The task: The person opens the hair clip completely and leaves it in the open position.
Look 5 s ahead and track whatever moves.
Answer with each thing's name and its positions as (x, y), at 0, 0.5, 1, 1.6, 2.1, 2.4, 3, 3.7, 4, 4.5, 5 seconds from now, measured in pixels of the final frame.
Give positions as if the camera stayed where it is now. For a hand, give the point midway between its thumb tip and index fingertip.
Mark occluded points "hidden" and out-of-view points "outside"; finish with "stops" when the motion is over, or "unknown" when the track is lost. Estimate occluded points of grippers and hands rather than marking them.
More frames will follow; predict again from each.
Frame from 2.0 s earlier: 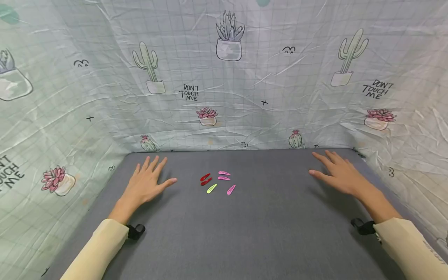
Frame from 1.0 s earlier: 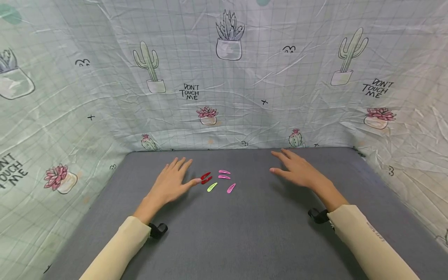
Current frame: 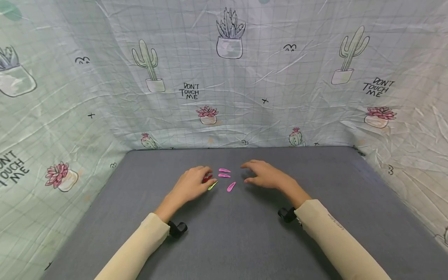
pink snap hair clip: (231, 187) (231, 187) (232, 188) (232, 187) (233, 185) (236, 182) (240, 179) stops
left hand: (213, 177) (219, 184) (227, 192) (228, 191) (226, 185) (230, 183) (235, 180) stops
right hand: (242, 175) (236, 180) (234, 183) (235, 184) (236, 184) (239, 183) (244, 181) stops

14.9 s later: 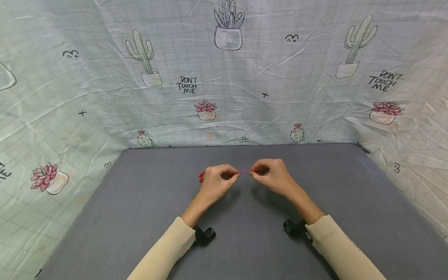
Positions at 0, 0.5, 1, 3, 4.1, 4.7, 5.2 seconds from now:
pink snap hair clip: (244, 173) (264, 167) (275, 164) (276, 169) hidden (277, 169) (277, 169)
left hand: (239, 176) (258, 170) (270, 165) (269, 168) (215, 171) (204, 186) (205, 187)
right hand: (249, 173) (268, 169) (280, 166) (281, 169) (241, 168) (220, 177) (213, 181)

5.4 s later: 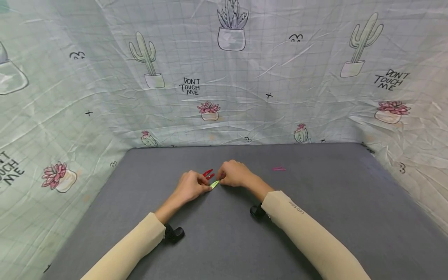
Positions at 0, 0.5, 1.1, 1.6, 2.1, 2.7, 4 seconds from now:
lime green snap hair clip: (214, 184) (215, 185) (216, 184) (227, 177) (240, 180) (244, 181) (244, 184)
left hand: (209, 188) (209, 189) (210, 186) (221, 179) (234, 181) (238, 182) (239, 187)
right hand: (217, 182) (219, 184) (220, 182) (232, 178) (245, 181) (248, 184) (248, 187)

